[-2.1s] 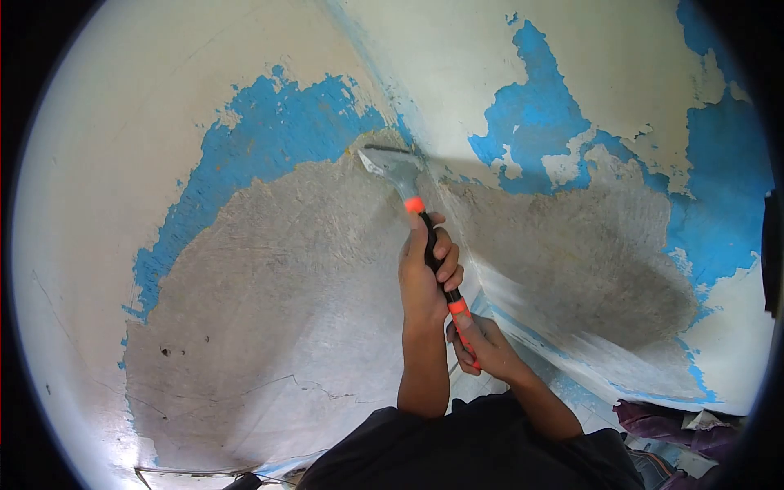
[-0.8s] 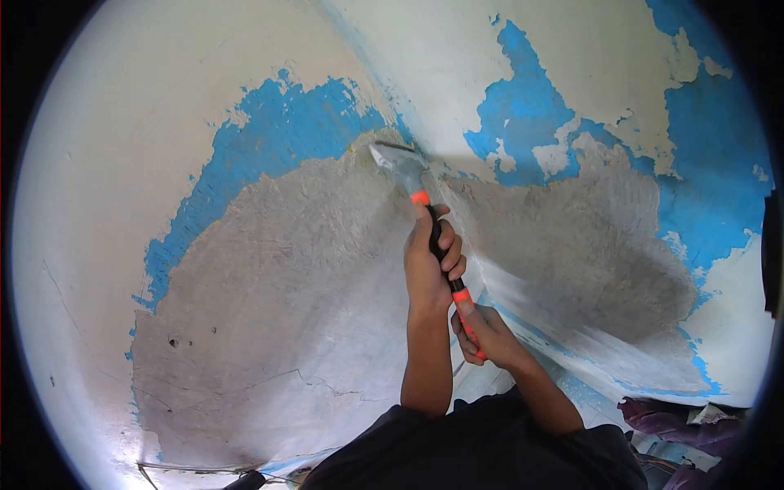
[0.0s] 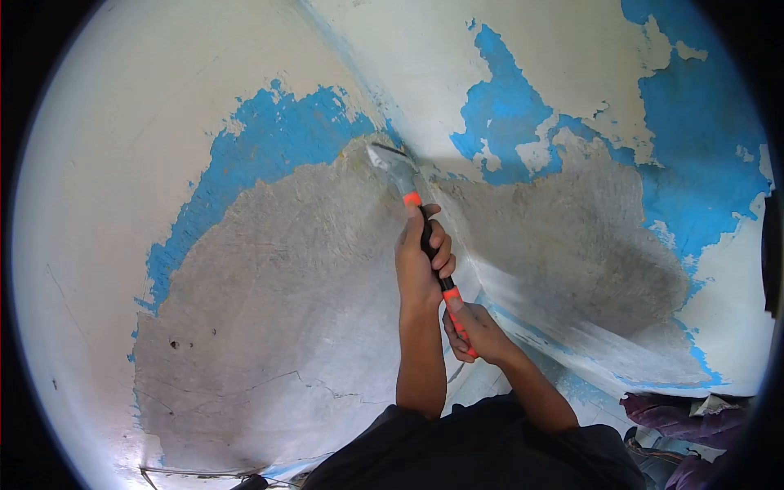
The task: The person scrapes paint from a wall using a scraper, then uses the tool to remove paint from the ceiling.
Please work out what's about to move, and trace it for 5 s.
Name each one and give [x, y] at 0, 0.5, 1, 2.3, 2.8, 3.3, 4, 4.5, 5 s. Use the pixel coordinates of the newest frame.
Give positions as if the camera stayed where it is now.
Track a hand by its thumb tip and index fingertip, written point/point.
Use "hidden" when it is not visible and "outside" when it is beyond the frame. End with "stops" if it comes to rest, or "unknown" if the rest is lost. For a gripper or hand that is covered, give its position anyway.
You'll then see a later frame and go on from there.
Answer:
right hand: [455, 297]/[454, 333] [449, 300]/[448, 336] [438, 305]/[434, 340] [436, 305]/[438, 338] [439, 294]/[448, 331] stops

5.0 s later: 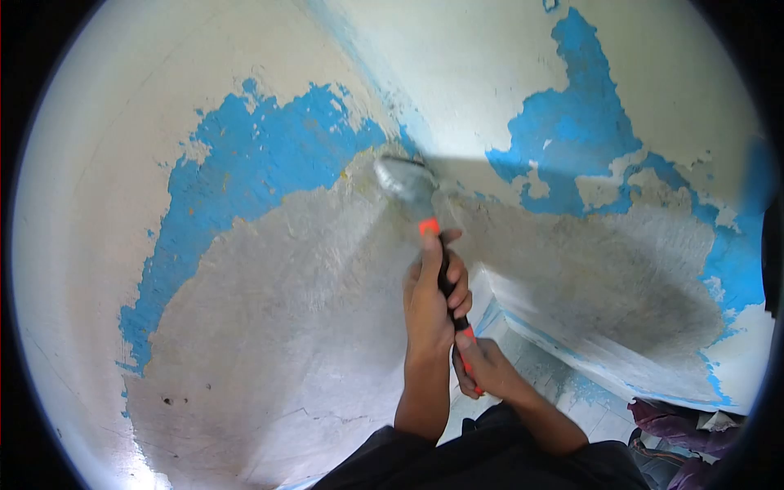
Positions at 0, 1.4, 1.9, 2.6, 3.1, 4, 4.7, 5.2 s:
paint scraper with orange and black handle: [434, 234] [420, 245] [426, 241] [426, 227] [431, 224] [420, 225] [421, 235] [422, 236]
left hand: [425, 236]/[456, 237] [408, 252]/[441, 252] [413, 243]/[446, 244] [412, 233]/[447, 234] [420, 228]/[454, 230] [405, 231]/[445, 229] [410, 238]/[447, 232] [405, 240]/[447, 235]
right hand: [460, 336]/[467, 375] [459, 345]/[471, 387] [468, 346]/[482, 388] [459, 341]/[470, 375] [461, 337]/[475, 374] [459, 334]/[476, 372] [467, 335]/[486, 372] [467, 340]/[487, 376]

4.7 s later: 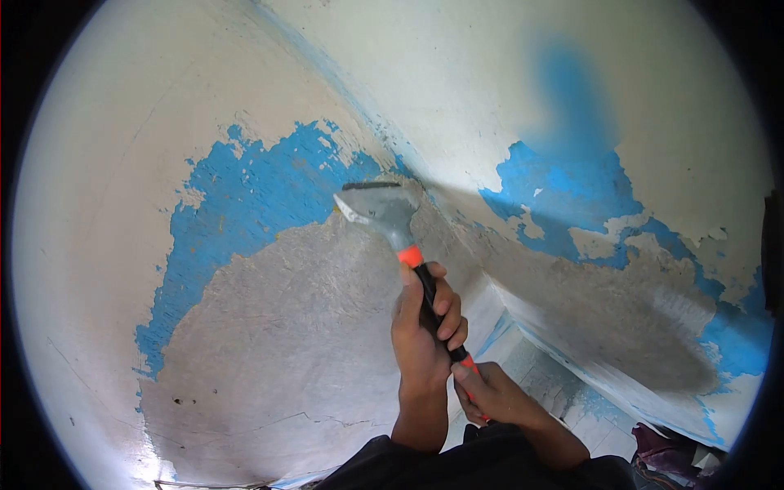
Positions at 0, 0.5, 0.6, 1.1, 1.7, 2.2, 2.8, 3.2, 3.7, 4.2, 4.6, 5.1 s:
paint scraper with orange and black handle: [415, 266] [416, 266] [417, 265] [415, 266] [418, 252] [418, 255] [421, 255] [419, 261] [457, 278] [482, 285] [489, 283] [494, 276]
left hand: [400, 272]/[439, 267] [395, 275]/[439, 269] [397, 275]/[442, 268] [399, 276]/[440, 270] [403, 260]/[441, 257] [402, 263]/[441, 261] [404, 265]/[442, 264] [402, 268]/[440, 266] [441, 284]/[474, 283] [465, 296]/[495, 286] [472, 296]/[500, 286] [476, 286]/[504, 281]
right hand: [456, 364]/[473, 399] [456, 368]/[473, 403] [457, 365]/[476, 398] [456, 364]/[472, 398] [453, 358]/[466, 391] [448, 359]/[458, 394] [443, 359]/[455, 394] [440, 360]/[451, 395] [465, 360]/[460, 375] [496, 356]/[483, 373] [507, 352]/[496, 370] [515, 337]/[508, 360]

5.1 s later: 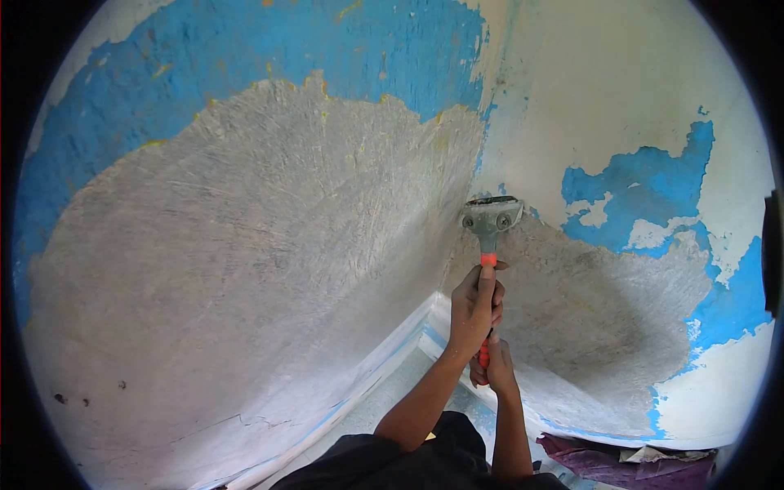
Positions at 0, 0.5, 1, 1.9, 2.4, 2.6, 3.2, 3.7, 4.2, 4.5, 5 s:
paint scraper with orange and black handle: [489, 265] [494, 262] [498, 262] [508, 261] [506, 258] [508, 255] [504, 256] [507, 261] [505, 263] [504, 265] [496, 255]
left hand: [489, 267]/[506, 270] [493, 261]/[511, 267] [494, 263]/[512, 268] [502, 262]/[523, 267] [500, 259]/[520, 264] unknown
right hand: [494, 331]/[477, 356] [501, 329]/[485, 357] [507, 342]/[494, 352] [515, 341]/[503, 350] [514, 341]/[501, 352] [515, 337]/[503, 349] [518, 336]/[506, 340] [520, 338]/[508, 341] [517, 339]/[506, 345] [517, 340]/[506, 345] [501, 338]/[488, 344]

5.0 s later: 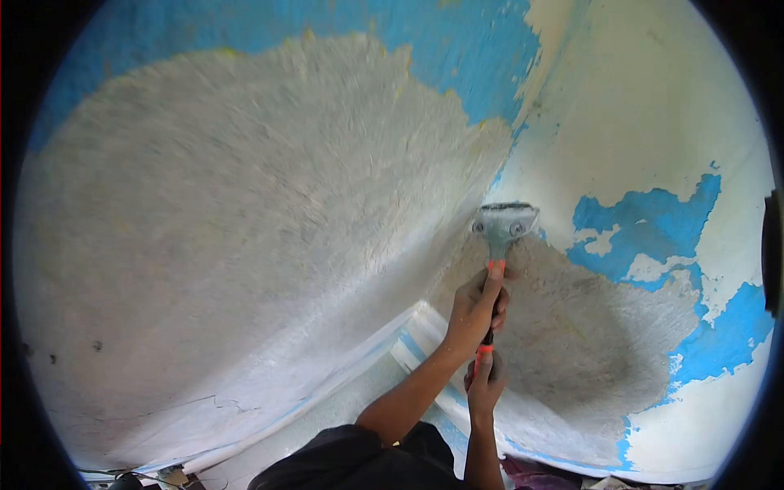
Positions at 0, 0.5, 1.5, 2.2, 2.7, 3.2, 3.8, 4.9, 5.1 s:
paint scraper with orange and black handle: [496, 269] [499, 283] [479, 285] [489, 337] [502, 330] [511, 338] [506, 315] [480, 295] [478, 298]
left hand: [497, 267]/[514, 281] [504, 282]/[518, 299] [487, 275]/[494, 302] [508, 329]/[506, 349] [492, 352]/[500, 354] [482, 366]/[478, 379] [424, 369]/[439, 360] [398, 349]/[404, 367] [401, 349]/[405, 370]
right hand: [488, 351]/[473, 357] [479, 359]/[464, 364] [441, 356]/[424, 369] [448, 383]/[425, 393] [473, 391]/[455, 368] [519, 338]/[497, 337] [519, 319]/[497, 318] [489, 298]/[469, 303] [486, 298]/[468, 304]

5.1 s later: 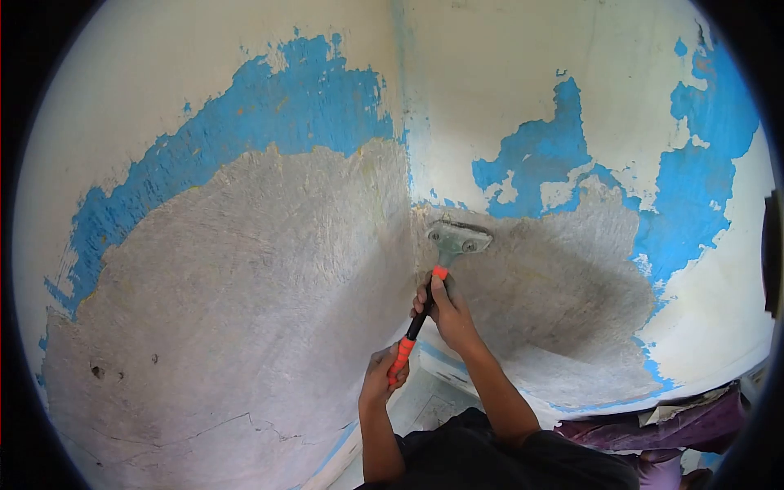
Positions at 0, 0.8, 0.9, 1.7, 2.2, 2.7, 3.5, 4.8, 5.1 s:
paint scraper with orange and black handle: [437, 278] [453, 275] [452, 272] [500, 323] [570, 361] [588, 377] [589, 381] stops
left hand: [392, 342]/[404, 360] [401, 344]/[418, 349] [400, 344]/[416, 349] [460, 380]/[462, 391] [548, 413]/[529, 422] [559, 418]/[542, 428] [565, 426]/[553, 436] [549, 436]/[536, 444] [554, 431]/[541, 439]
right hand: [437, 274]/[428, 285] [452, 279]/[438, 287] [456, 271]/[441, 279] [500, 319]/[495, 330] [569, 347]/[569, 368] [596, 361]/[594, 379] [600, 370]/[595, 386] [595, 376]/[592, 392] [596, 375]/[593, 391]

